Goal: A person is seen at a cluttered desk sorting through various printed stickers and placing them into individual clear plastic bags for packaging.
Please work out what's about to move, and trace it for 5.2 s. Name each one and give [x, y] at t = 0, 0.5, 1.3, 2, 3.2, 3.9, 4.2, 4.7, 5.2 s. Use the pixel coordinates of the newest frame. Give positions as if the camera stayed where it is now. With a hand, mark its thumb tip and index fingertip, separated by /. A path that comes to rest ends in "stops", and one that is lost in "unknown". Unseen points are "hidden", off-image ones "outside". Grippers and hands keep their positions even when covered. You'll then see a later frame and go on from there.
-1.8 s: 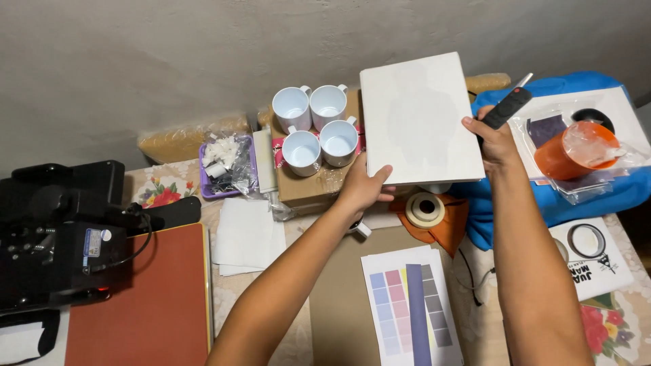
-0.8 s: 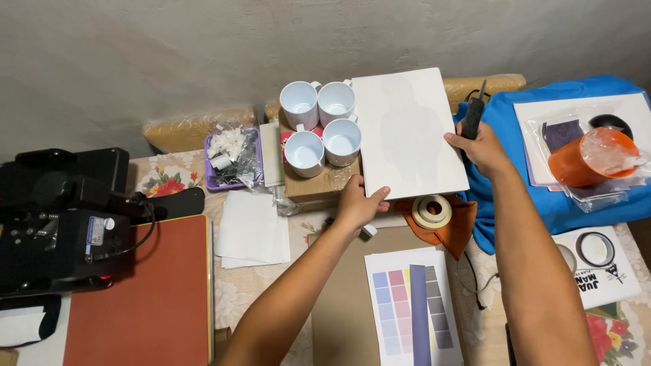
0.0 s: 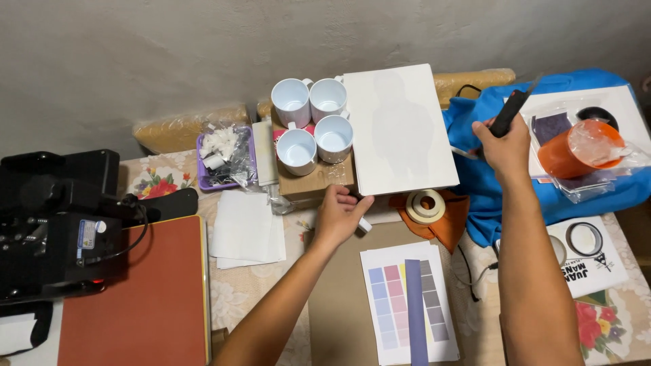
slim black case: [508, 114] [526, 115] [505, 126] [510, 132] stops
black-handled scissors: [530, 89] [535, 100] [529, 111] [375, 261] [281, 271] stops
purple paper strip: [416, 311] [416, 311] [416, 311] [416, 311] [423, 296] [440, 315] [438, 316] [428, 317] [520, 312]
color chart sheets: [407, 303] [407, 303] [407, 303] [407, 303] [406, 299] [399, 305] [399, 304] [409, 302] [470, 294]
left hand: [370, 200]/[347, 197] [333, 307]/[328, 308] [326, 326]/[322, 329] [325, 328]/[322, 322] [380, 311]/[359, 299] [373, 304]/[362, 305] [361, 300]/[358, 294] [392, 304]/[386, 289] [442, 308]/[431, 290]
right hand: [472, 126]/[485, 129] [518, 124]/[540, 119] [514, 118]/[529, 115] [364, 271]/[366, 265] [416, 326]/[451, 307] [433, 333]/[448, 319] [429, 331]/[442, 321] [425, 323]/[444, 311] [515, 308]/[521, 304]

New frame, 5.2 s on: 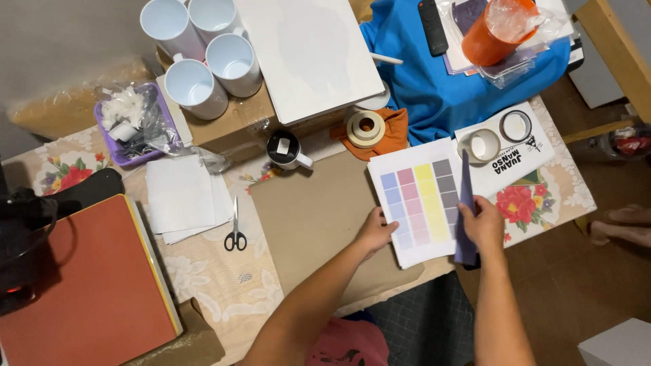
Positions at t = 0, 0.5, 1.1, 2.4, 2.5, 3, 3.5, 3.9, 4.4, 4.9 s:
purple paper strip: [466, 208] [383, 238] [333, 240] hidden hidden hidden hidden hidden hidden hidden
left hand: [395, 222]/[384, 209] [326, 271]/[325, 264] [275, 336]/[275, 331] outside outside outside outside outside outside outside
right hand: [459, 205]/[464, 201] [381, 229]/[378, 230] [356, 251]/[355, 235] outside outside outside outside outside outside outside

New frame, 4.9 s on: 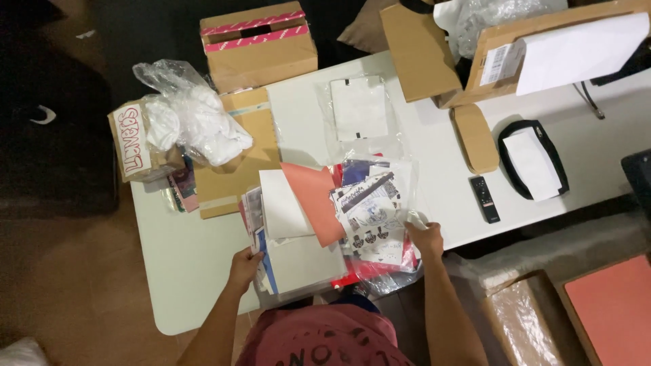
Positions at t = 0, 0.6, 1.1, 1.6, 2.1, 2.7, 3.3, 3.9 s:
open red folder of papers and sleeves: [320, 229] [312, 237] [319, 235] [342, 228] [432, 301] outside outside outside
clear bag of printed stickers: [370, 215] [363, 226] [367, 230] [406, 245] outside outside outside outside
left hand: [263, 253]/[263, 247] [256, 266]/[256, 259] [255, 258]/[259, 257] [272, 234]/[275, 232] [379, 290]/[378, 289] outside outside outside
right hand: [405, 223]/[427, 226] [382, 239]/[404, 239] [387, 243]/[393, 243] [427, 275]/[428, 268] outside outside outside outside

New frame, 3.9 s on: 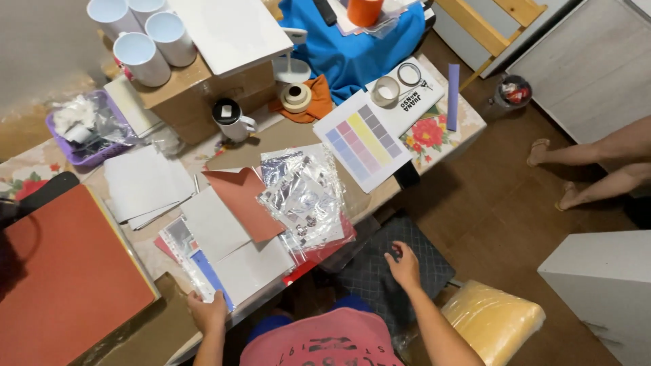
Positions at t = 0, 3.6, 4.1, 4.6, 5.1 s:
left hand: [217, 291]/[192, 292] [312, 322]/[305, 328] [331, 310]/[327, 327] [334, 245]/[328, 254] [293, 186]/[271, 176]

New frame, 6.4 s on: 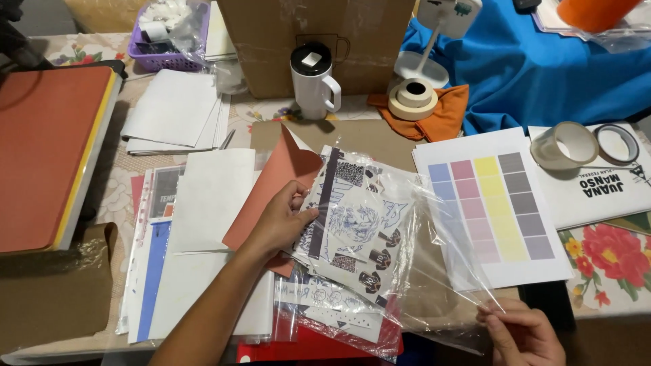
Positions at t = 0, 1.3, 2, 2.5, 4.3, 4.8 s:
clear bag of printed stickers: [356, 229] [373, 233] [375, 234] [369, 241] [372, 248] [372, 225]
bunch of blue-printed cutout stickers: [356, 221] [377, 230] [377, 230] [373, 238] [586, 297] [362, 271]
left hand: [315, 208]/[306, 203] [348, 196]/[348, 186] [351, 195]/[353, 188] [352, 203]/[354, 198] [327, 264]/[330, 237] [337, 303]/[349, 258]
right hand: [490, 317]/[497, 316] [433, 321]/[432, 288] [410, 322]/[404, 281] [379, 308]/[378, 274] [511, 280]/[476, 268] [380, 341]/[374, 315]

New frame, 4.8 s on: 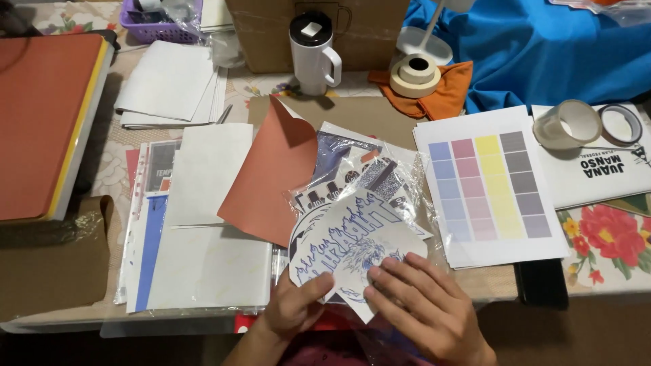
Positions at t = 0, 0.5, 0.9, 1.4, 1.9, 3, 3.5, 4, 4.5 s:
bunch of blue-printed cutout stickers: [356, 249] [376, 256] [389, 251] [391, 246] [402, 247] [434, 251] [434, 303] [402, 300] [205, 254]
left hand: [329, 279]/[343, 236] [358, 282]/[358, 251] [349, 260]/[350, 245] [343, 250]/[341, 239] [344, 244]/[347, 240] [387, 305]/[381, 252] [412, 314]/[418, 298] [391, 307]/[395, 282] [198, 270]/[183, 243]
right hand: [372, 316]/[366, 290] [397, 271]/[420, 234] [442, 246]/[441, 238] [467, 256]/[478, 227] [437, 265]/[451, 237] [440, 281]/[455, 255] [450, 307]/[481, 264] [429, 304]/[450, 265] [422, 302]/[432, 255]

